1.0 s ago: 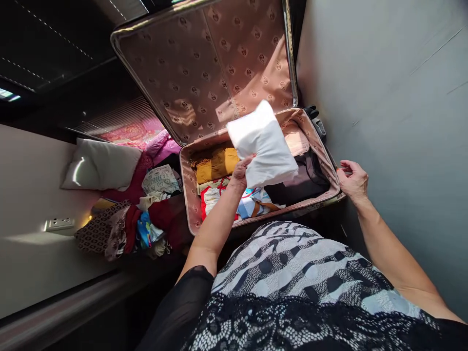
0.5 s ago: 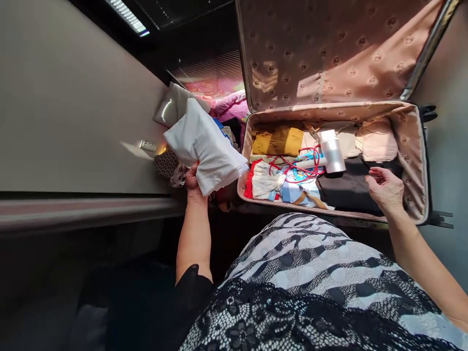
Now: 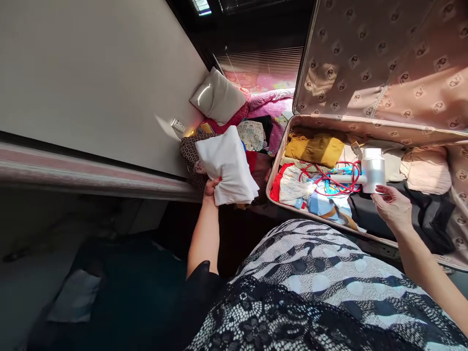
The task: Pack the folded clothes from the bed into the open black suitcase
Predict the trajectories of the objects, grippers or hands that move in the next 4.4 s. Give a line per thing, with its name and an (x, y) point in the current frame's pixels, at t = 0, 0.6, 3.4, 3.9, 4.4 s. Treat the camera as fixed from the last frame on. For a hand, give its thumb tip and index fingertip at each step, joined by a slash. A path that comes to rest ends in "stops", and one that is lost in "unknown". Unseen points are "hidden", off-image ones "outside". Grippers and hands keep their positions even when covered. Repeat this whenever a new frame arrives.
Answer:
white folded garment: (228, 168) (255, 175) stops
hair dryer with red cord: (372, 171) (372, 171) (246, 33) (268, 88) (280, 118)
left hand: (225, 170)/(226, 172) (248, 180)/(240, 170) (266, 70)/(269, 77) unknown
right hand: (372, 194)/(373, 190) (356, 201)/(357, 197) (371, 226)/(369, 220) (371, 230)/(369, 225) (372, 229)/(369, 226)

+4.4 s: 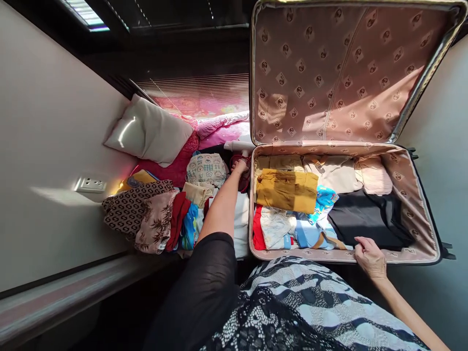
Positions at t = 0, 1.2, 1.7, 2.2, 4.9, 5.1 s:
mustard folded garment: (286, 190) (225, 158) (69, 216) (159, 214) (155, 222) (155, 222)
bright blue patterned cloth: (324, 203) (324, 203) (324, 203) (324, 203) hidden (236, 175)
left hand: (248, 164)/(243, 158) (209, 161)/(207, 154) (101, 230)/(61, 226) (181, 214)/(156, 206) unknown
right hand: (359, 244)/(354, 240) (344, 230)/(339, 227) (329, 231)/(325, 226) (331, 239)/(328, 236) (323, 237)/(320, 231) (319, 231)/(315, 225)

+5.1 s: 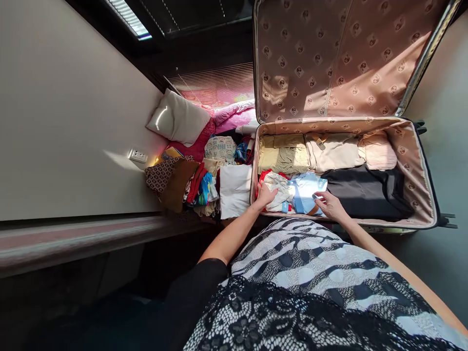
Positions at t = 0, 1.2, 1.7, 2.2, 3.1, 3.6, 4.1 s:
red and white folded clothes bundle: (275, 191) (277, 189) (278, 188) (278, 187) (279, 187) (311, 162) (311, 191)
left hand: (278, 190)/(263, 179) (279, 186)/(277, 178) unknown
right hand: (315, 200)/(312, 196) (321, 216)/(326, 214) (320, 217)/(329, 214) (320, 216)/(328, 215) (319, 216)/(328, 215) (320, 215)/(327, 213) (319, 215)/(322, 214)

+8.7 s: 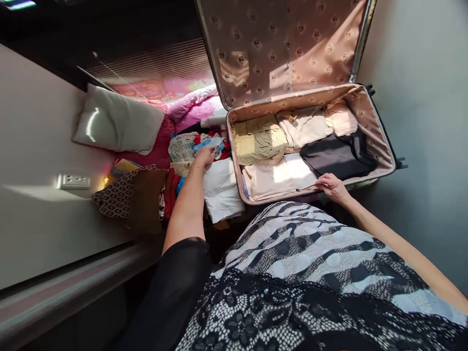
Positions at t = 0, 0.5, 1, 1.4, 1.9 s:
right hand: (317, 185)/(315, 189) (325, 192)/(317, 190) (319, 193)/(311, 193) (329, 181)/(316, 176) (303, 171)/(297, 165)

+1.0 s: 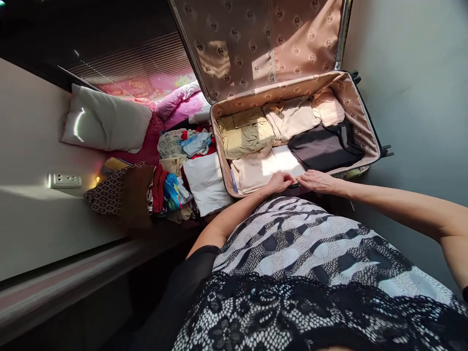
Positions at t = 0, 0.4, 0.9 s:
left hand: (291, 183)/(294, 185) (253, 169)/(249, 164) (259, 173)/(258, 170)
right hand: (303, 183)/(297, 184) (313, 171)/(301, 167) (289, 162)/(283, 157)

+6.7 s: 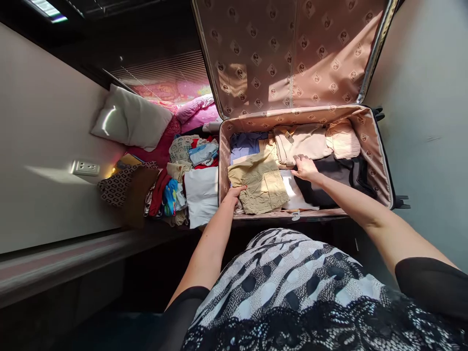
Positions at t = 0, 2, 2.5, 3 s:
khaki folded garment: (258, 182) (257, 194) hidden hidden
beige folded garment: (301, 144) (266, 154) (257, 180) hidden
left hand: (251, 184)/(245, 182) (248, 180)/(245, 179) (240, 173)/(245, 178) unknown
right hand: (292, 170)/(294, 158) (273, 181)/(268, 183) (281, 203)/(263, 197) (284, 166)/(282, 162)

